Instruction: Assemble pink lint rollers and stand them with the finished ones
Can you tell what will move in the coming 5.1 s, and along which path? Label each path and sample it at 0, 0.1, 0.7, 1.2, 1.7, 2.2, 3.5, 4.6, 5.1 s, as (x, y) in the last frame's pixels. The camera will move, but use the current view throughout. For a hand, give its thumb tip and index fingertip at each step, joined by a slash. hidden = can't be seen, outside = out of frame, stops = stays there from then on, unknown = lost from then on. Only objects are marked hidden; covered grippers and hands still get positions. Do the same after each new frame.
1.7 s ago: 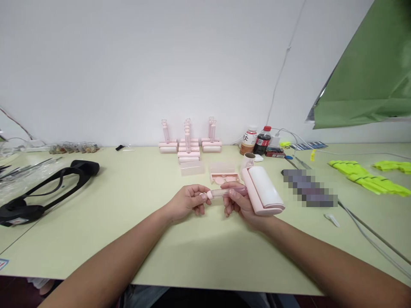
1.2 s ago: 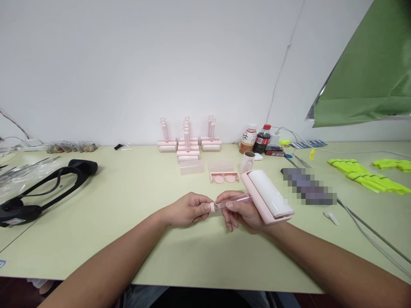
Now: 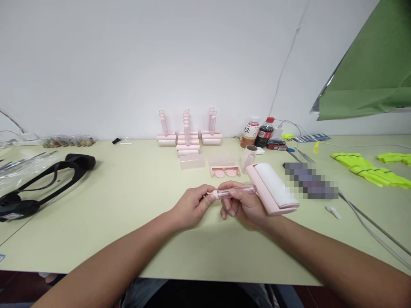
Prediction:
pink lint roller: (269, 189) (269, 191) (266, 196) (266, 192) (260, 180) (269, 196) (266, 187) (256, 184) (246, 176)
pink handle cap with loop: (214, 195) (212, 193) (211, 200) (210, 197) (212, 200) (214, 205) (213, 188) (212, 196) (212, 208)
translucent roller cover: (192, 162) (192, 162) (192, 162) (192, 162) (192, 162) (192, 162) (192, 162) (187, 169) (190, 170)
left hand: (228, 195)/(231, 197) (230, 199)/(231, 190) (229, 205)/(230, 205) (230, 202)/(228, 206) (231, 200)/(238, 213) (233, 208)/(241, 217) (201, 172)/(196, 158) (199, 175)/(200, 163) (194, 182)/(208, 167)
right hand: (240, 190)/(231, 189) (239, 190)/(230, 188) (234, 199)/(226, 199) (233, 200)/(227, 192) (241, 196)/(230, 189) (236, 201)/(230, 201) (236, 188)/(232, 188) (234, 193)/(230, 189) (233, 195)/(231, 196)

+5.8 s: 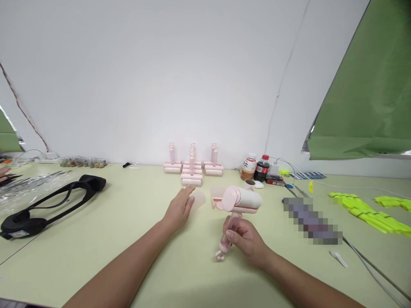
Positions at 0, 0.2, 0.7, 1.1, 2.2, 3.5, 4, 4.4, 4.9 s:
pink lint roller: (241, 202) (238, 201) (212, 207) (208, 213) (209, 212) (202, 196) (174, 187) (173, 176) (173, 167)
pink handle cap with loop: (222, 252) (225, 257) hidden hidden (242, 259) (229, 225) (174, 177) (171, 163) (168, 150)
translucent roller cover: (197, 199) (197, 199) (190, 190) (197, 197) (204, 207) (200, 191) (174, 190) (174, 180) (175, 171)
left hand: (201, 199)/(208, 190) (205, 207)/(203, 192) (199, 192)/(201, 187) (207, 201)/(207, 191) (217, 214)/(222, 196) (208, 207)/(205, 190) (176, 179)/(176, 178) unknown
right hand: (237, 231)/(240, 237) (237, 230)/(241, 238) (233, 231)/(231, 229) (230, 233)/(225, 228) (230, 231)/(224, 225) (239, 218)/(237, 237) (235, 224)/(228, 230) (232, 228)/(228, 232) (232, 234)/(230, 237)

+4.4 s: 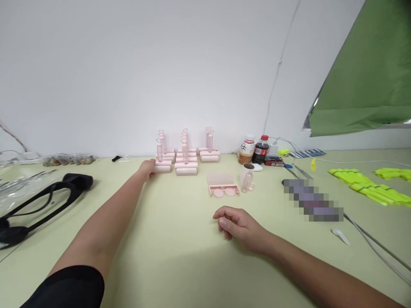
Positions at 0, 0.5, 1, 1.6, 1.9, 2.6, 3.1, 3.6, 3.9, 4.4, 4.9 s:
pink lint roller: (167, 168) (166, 157) (170, 162) (169, 162) (167, 162) (161, 165) stops
pink handle cap with loop: (161, 153) (158, 139) (164, 138) (160, 139) (158, 142) stops
translucent roller cover: (168, 171) (169, 161) (171, 166) (169, 166) (168, 166) (161, 169) stops
white adhesive roll: (247, 175) (247, 175) (247, 175) (247, 175) (247, 175) (252, 170) (194, 195) (199, 201) (204, 210) (210, 213) (212, 213)
pink round end disc: (218, 192) (218, 192) (218, 192) (218, 192) (218, 192) (218, 192) (218, 192) (223, 204) (222, 203) (223, 207) (222, 207)
right hand: (231, 218)/(227, 222) (231, 224)/(230, 226) (233, 226)/(231, 228) (232, 224)/(231, 226) (243, 202)/(241, 204) (272, 167)/(270, 168) (225, 224)/(215, 217) (233, 208)/(229, 194) (237, 205)/(228, 201) (232, 202)/(226, 191) (236, 208)/(227, 188)

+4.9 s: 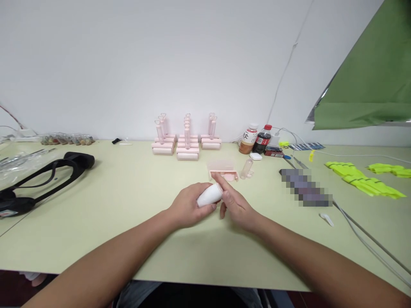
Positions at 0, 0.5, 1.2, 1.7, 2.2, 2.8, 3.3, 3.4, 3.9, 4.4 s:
white adhesive roll: (210, 195) (195, 181) (199, 183) (206, 188) (193, 176) (198, 181) (198, 184) (200, 185) (202, 188) (207, 192)
pink round end disc: hidden hidden (226, 184) (225, 206) (225, 201) (224, 196) (222, 182) (222, 181) (218, 187) (217, 183)
left hand: (227, 204)/(231, 192) (212, 187)/(202, 162) (201, 170)/(198, 179) (209, 181)/(208, 181) (196, 172)/(196, 172) (202, 175)/(201, 176) (202, 177)/(203, 179) (204, 178)/(204, 180) (207, 179)/(207, 182) (222, 201)/(219, 196)
right hand: (233, 190)/(226, 173) (234, 185)/(230, 174) (235, 189)/(234, 190) (234, 182)/(237, 182) (219, 233)/(217, 231) (235, 198)/(233, 200) (233, 186)/(237, 189) (233, 183)/(236, 186) (230, 189)/(231, 187) (232, 186)/(231, 181)

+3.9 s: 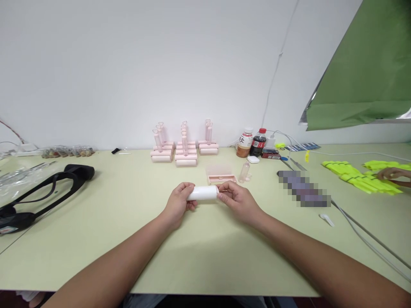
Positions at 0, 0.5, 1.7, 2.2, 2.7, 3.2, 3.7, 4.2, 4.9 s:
white adhesive roll: (202, 193) (207, 197) (191, 186) (191, 188) (206, 199) (208, 201) (211, 206) (209, 206) (207, 203)
pink roller frame: (221, 177) (221, 177) (218, 185) (217, 205) (218, 216) (214, 213) (223, 202) (221, 203) (218, 199)
pink round end disc: (218, 192) (217, 188) (193, 202) (194, 202) (204, 219) hidden hidden hidden hidden
left hand: (207, 185)/(206, 187) (223, 205)/(219, 200) (207, 185)/(200, 170) (206, 183)/(199, 173) (223, 200)/(217, 180) (215, 213)/(224, 182) (223, 215)/(231, 192) (231, 217)/(224, 204) (231, 211)/(220, 199)
right hand: (230, 193)/(230, 192) (231, 190)/(230, 185) (245, 188)/(243, 189) (237, 190)/(235, 191) (228, 189)/(234, 198) (229, 201)/(230, 197) (231, 197)/(234, 200) (225, 207)/(230, 201) (225, 202)/(231, 198)

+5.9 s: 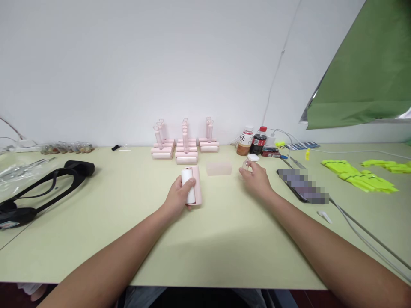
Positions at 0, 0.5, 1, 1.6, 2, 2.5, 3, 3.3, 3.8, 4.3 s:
white adhesive roll: (188, 186) (191, 189) (196, 196) (188, 186) (188, 185) (189, 188) (192, 192) (214, 191) (225, 167) (208, 177)
pink roller frame: (197, 186) (200, 191) (204, 197) (197, 187) (196, 186) (198, 189) (201, 193) (223, 188) (233, 167) (218, 177)
clear roller handle: (246, 168) (217, 194) (217, 200) (216, 186) (215, 183) (217, 187) (220, 189) (242, 178) (253, 169) (240, 176)
pink handle cap with loop: (248, 175) (248, 175) (248, 175) (244, 172) (232, 180) (237, 188) (239, 187) (260, 173) (272, 168) (258, 175)
translucent roller cover: (219, 169) (219, 169) (219, 169) (219, 169) (219, 169) (219, 169) (219, 169) (219, 169) (215, 164) (206, 177)
left hand: (208, 177)/(205, 182) (212, 185)/(211, 185) (216, 191)/(213, 186) (209, 183)/(205, 183) (207, 181)/(205, 182) (210, 184)/(206, 183) (214, 187)/(209, 186) (223, 181)/(227, 192) (227, 167)/(223, 162) (222, 176)/(220, 173)
right hand: (251, 167)/(253, 165) (229, 199)/(224, 190) (228, 202)/(222, 195) (254, 173)/(251, 169) (243, 176)/(240, 176) (245, 176)/(239, 180) (246, 176)/(238, 180) (272, 161)/(254, 174) (283, 157)/(266, 163) (267, 168)/(251, 173)

